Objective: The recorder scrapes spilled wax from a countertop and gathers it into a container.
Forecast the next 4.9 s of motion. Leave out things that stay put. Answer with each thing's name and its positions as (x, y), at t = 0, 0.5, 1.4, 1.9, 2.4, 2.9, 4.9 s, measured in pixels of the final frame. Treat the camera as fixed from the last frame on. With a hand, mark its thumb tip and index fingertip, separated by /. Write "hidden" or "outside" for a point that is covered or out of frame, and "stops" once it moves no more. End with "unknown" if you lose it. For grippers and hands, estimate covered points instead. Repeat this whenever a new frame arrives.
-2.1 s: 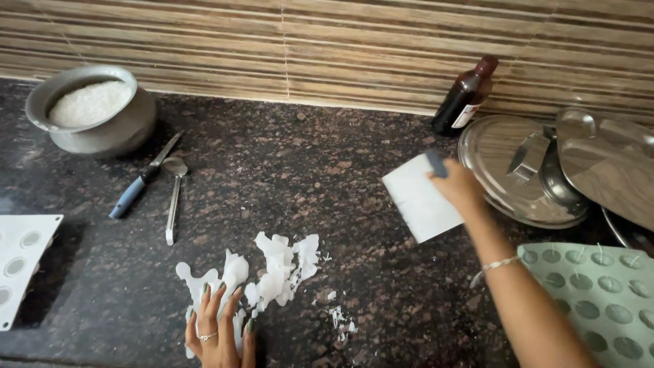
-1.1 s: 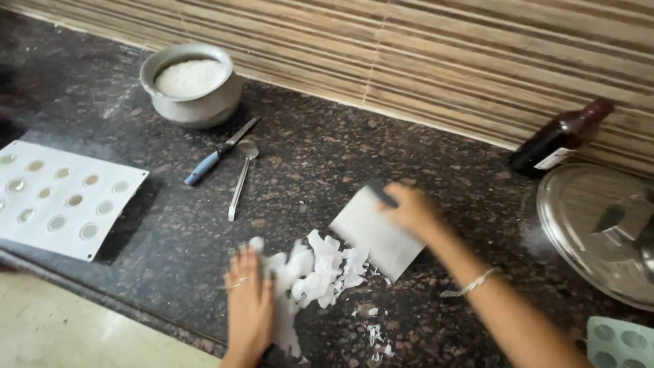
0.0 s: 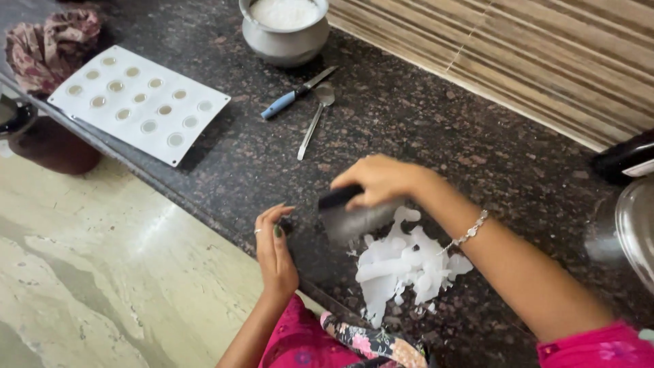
steel bench scraper with dark handle: (358, 215) (309, 263) (363, 194) (358, 210) (514, 276) (524, 352) (525, 296)
straight-sided steel pot: outside outside outside outside outside outside (261, 134)
left hand: (276, 230)/(288, 211) (266, 231)/(284, 214) (299, 230)/(296, 204) (382, 203)/(392, 206) (395, 260)/(406, 249) (341, 263)/(371, 244) (229, 119)/(230, 123)
right hand: (355, 203)/(341, 192) (347, 271)/(332, 263) (414, 200)/(418, 173) (436, 224)/(456, 205) (539, 245)/(564, 231) (543, 312)/(573, 315) (543, 316)/(592, 335)

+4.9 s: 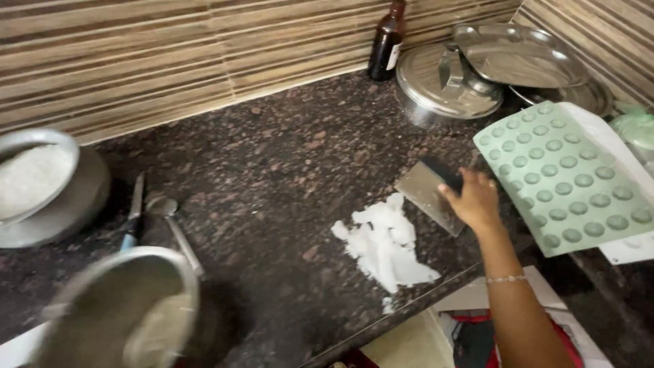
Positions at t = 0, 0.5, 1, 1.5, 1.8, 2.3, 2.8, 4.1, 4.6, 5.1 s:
steel bench scraper with dark handle: (434, 194) (433, 214) stops
straight-sided steel pot: (128, 315) (268, 289) (278, 282) stops
large white wax pieces: (383, 243) (383, 243) (387, 255) (390, 254) (389, 253) (412, 236) (375, 183) (285, 279) stops
small white wax flakes: hidden hidden hidden hidden hidden hidden (399, 256) (399, 256) (414, 244) (390, 247)
left hand: (65, 348)/(72, 349) (191, 332)/(200, 322) outside (402, 287)/(380, 271) (403, 288)/(379, 269) (403, 287)/(384, 271) outside/(334, 327) (245, 306)/(254, 273) (353, 337)/(368, 312) (419, 276)/(383, 244)
right hand: (439, 188)/(461, 171) (408, 227)/(425, 187) (397, 280)/(384, 211) (394, 273)/(392, 209) (391, 271)/(393, 216) (415, 244)/(409, 224) (382, 209)/(370, 164) (353, 227)/(343, 213) (359, 277)/(350, 253) (422, 275)/(404, 244)

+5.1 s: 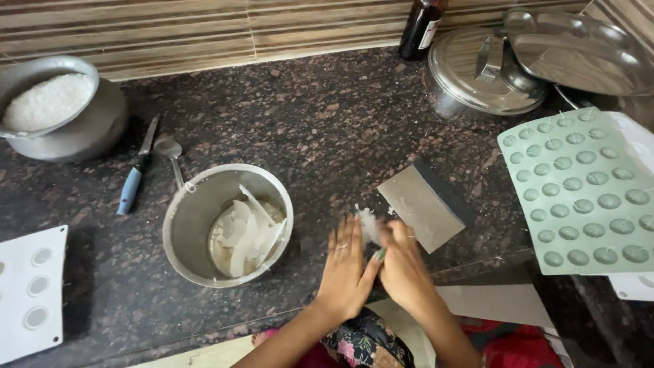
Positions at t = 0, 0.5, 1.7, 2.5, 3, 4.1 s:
small white wax flakes: (369, 225) (367, 242) (329, 180) hidden hidden hidden
fine white wax crumbs: hidden hidden (333, 241) (333, 241) (333, 241) (367, 250)
left hand: (379, 254)/(352, 215) (347, 243)/(334, 212) (192, 295)/(232, 241) (173, 176)/(178, 170) (250, 304)/(256, 285) (332, 285)/(336, 261)
right hand: (389, 257)/(378, 222) (395, 251)/(374, 224) (296, 194)/(289, 179) (341, 224)/(347, 209) (347, 231)/(361, 216) (375, 247)/(373, 242)

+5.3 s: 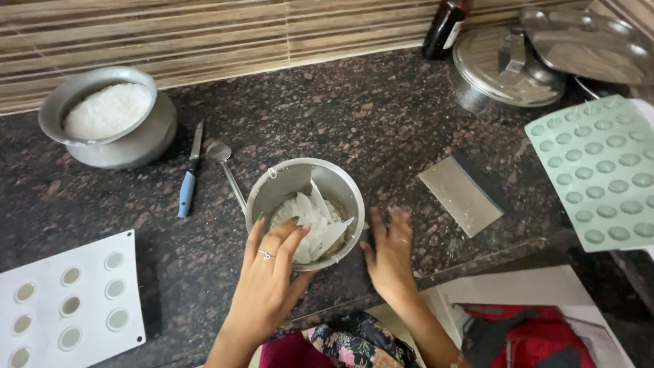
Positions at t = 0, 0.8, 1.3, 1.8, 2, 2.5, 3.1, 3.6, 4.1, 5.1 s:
steel bench scraper with dark handle: (463, 194) (463, 194) (463, 194) (451, 209) (503, 151) (431, 189) (412, 230) (421, 238) (426, 240) (436, 162)
straight-sided steel pot: (306, 214) (300, 206) (305, 177) (304, 139) stops
fine white wax crumbs: hidden (393, 247) (393, 247) (393, 247) (393, 247) (393, 247) (416, 261) (426, 267) (422, 240) (412, 175)
left hand: (311, 271)/(301, 226) (299, 264)/(292, 213) (319, 229)/(318, 195) (367, 198)/(361, 163) (392, 236)/(385, 203) (381, 208)/(363, 184) (362, 231)/(347, 197) (374, 240)/(364, 212) (442, 256)/(398, 207) (407, 224)/(354, 175)
right hand: (362, 243)/(385, 211) (373, 183)/(369, 169) (417, 161)/(419, 154) (464, 192)/(469, 183) (519, 133)/(524, 126) (441, 166)/(435, 150) (402, 225)/(388, 198) (411, 235)/(393, 210) (410, 228)/(402, 204) (418, 131)/(417, 142)

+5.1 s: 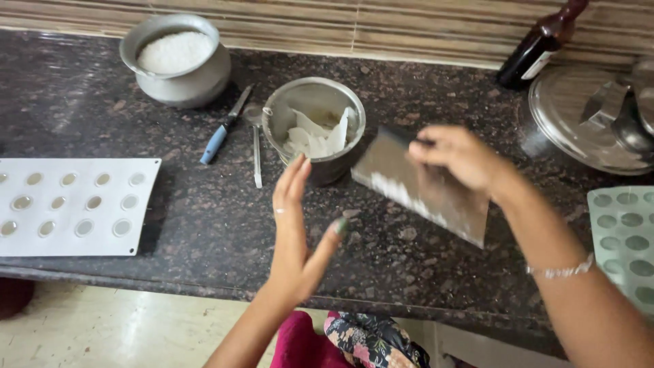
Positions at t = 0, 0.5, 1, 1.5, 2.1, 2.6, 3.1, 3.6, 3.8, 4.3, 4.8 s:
steel bench scraper with dark handle: (424, 187) (337, 108) (320, 85) (323, 62) (465, 154) (428, 253) (436, 253) (442, 255) (440, 252) (430, 183) (275, 70)
fine white wax crumbs: (401, 194) (375, 163) (347, 129) hidden hidden hidden hidden hidden hidden hidden hidden
left hand: (342, 227)/(305, 163) (318, 126)/(301, 94) (322, 129)/(306, 127) (315, 106)/(328, 113) (314, 135)/(325, 127) (322, 144)/(325, 133) (419, 286)/(419, 226) (428, 282)/(412, 214) (424, 269)/(406, 198) (352, 154)/(356, 140) (289, 138)/(272, 142)
right hand: (413, 150)/(413, 162) (333, 80)/(356, 77) (330, 59)/(352, 37) (347, 41)/(371, 37) (469, 139)/(490, 112) (413, 238)/(416, 215) (415, 239)/(414, 217) (416, 238)/(417, 215) (415, 234)/(418, 210) (418, 153)/(420, 141) (306, 86)/(308, 62)

